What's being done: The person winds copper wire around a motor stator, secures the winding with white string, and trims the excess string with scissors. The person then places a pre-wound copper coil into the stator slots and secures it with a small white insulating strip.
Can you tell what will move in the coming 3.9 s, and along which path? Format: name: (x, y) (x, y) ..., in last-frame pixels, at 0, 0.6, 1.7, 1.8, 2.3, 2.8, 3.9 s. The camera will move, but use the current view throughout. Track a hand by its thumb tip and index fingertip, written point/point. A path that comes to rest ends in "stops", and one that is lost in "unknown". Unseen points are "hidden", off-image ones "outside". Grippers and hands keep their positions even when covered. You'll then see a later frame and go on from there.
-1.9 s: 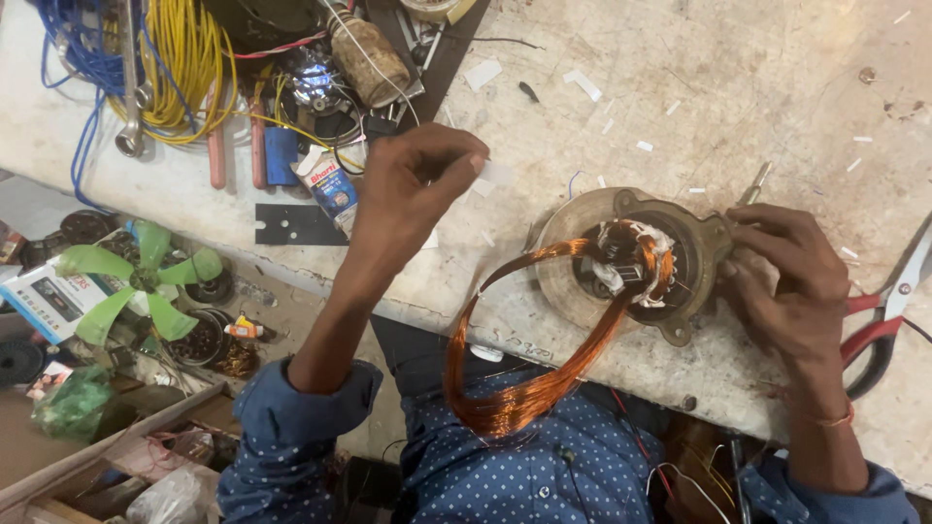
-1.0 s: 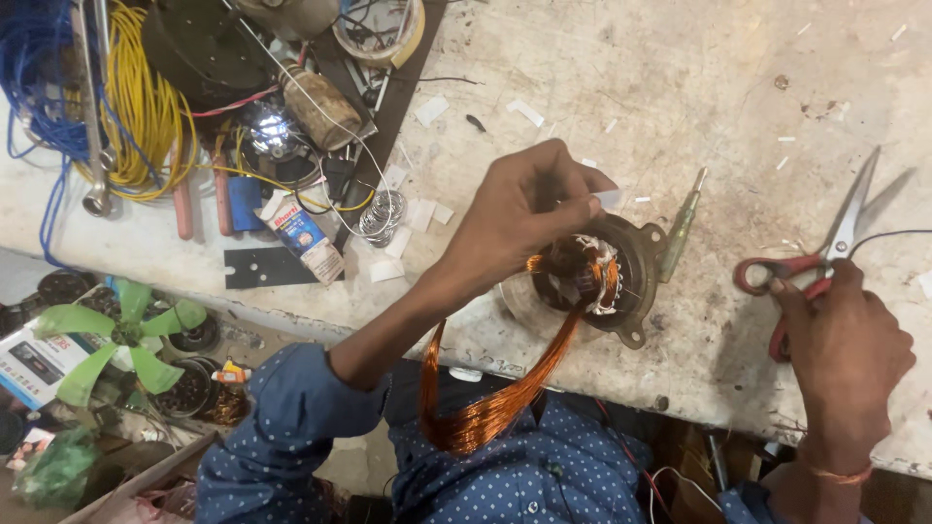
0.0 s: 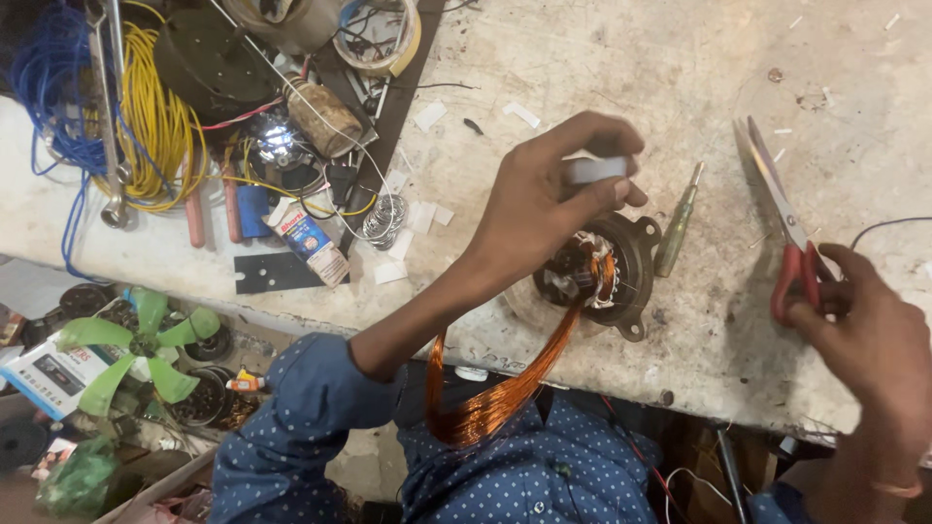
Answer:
red-handled scissors: (794, 230) (794, 188) (680, 226) (680, 227) (707, 219) (787, 180) (768, 178)
small white insulating strip: (597, 170) (599, 156) (657, 120) (657, 122) (648, 129) (630, 140) (654, 228)
left hand: (621, 184)/(643, 144) (591, 166)/(631, 110) (648, 127)/(645, 120) (649, 128)/(645, 121) (648, 133)/(646, 123) (599, 156)/(626, 122) (653, 248)/(666, 204)
right hand: (787, 303)/(825, 249) (781, 282)/(805, 220) (656, 317)/(654, 262) (657, 314)/(655, 263) (681, 300)/(683, 253) (787, 253)/(816, 210) (664, 221)/(682, 215)

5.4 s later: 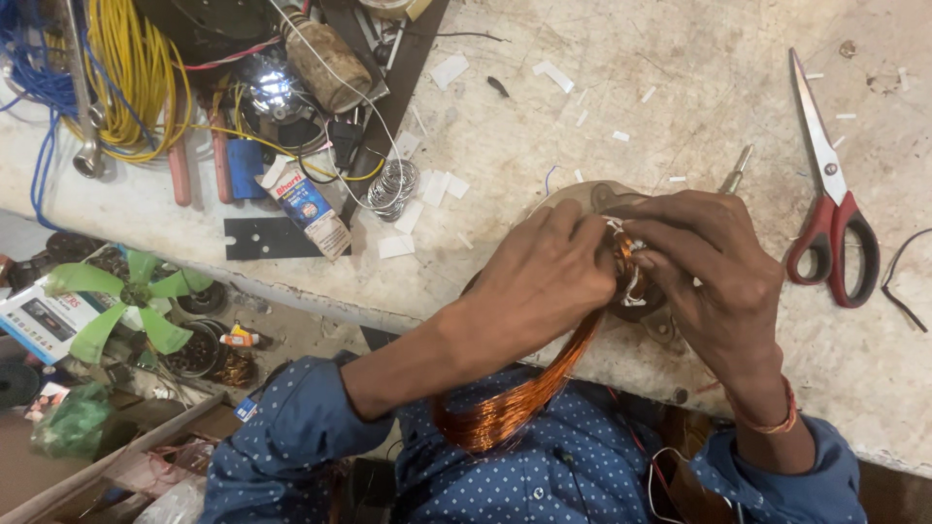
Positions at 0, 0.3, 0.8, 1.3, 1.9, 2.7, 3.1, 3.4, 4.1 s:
left hand: (572, 266)/(573, 250) (568, 267)/(576, 252) (567, 275)/(574, 262) (591, 274)/(594, 254) (623, 269)/(636, 247) (626, 268)/(638, 245) (579, 259)/(598, 239) (573, 269)/(588, 244) (573, 281)/(581, 257)
right hand: (639, 254)/(637, 220) (636, 251)/(633, 219) (641, 252)/(633, 218) (635, 253)/(642, 218) (653, 264)/(663, 262) (656, 266)/(664, 262) (651, 258)/(677, 213) (639, 249)/(652, 206) (648, 253)/(646, 216)

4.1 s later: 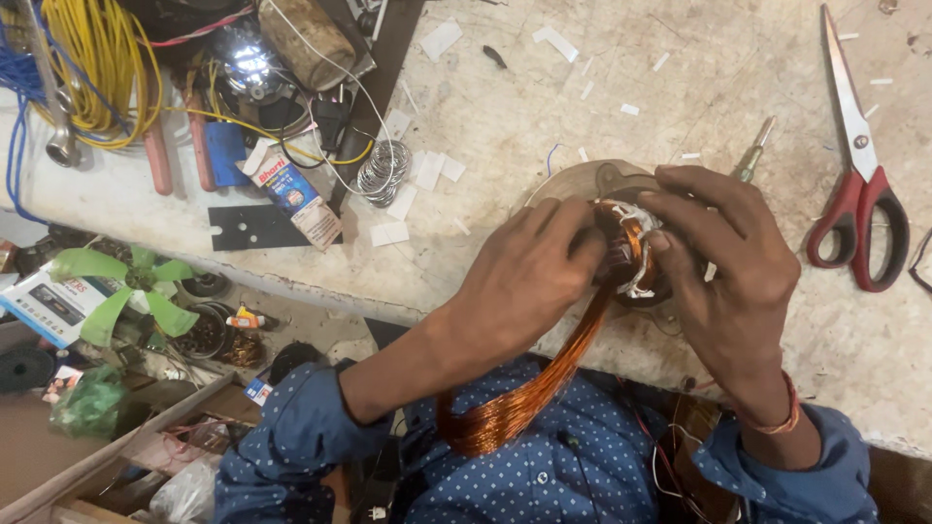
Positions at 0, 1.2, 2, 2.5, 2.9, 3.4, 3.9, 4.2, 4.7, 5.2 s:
left hand: (575, 267)/(584, 242) (584, 273)/(580, 263) (580, 265)/(585, 241) (584, 259)/(583, 245) (578, 259)/(574, 257) (582, 251)/(578, 244) (564, 259)/(584, 235) (561, 272)/(576, 254) (570, 277)/(570, 257) (570, 276)/(579, 262)

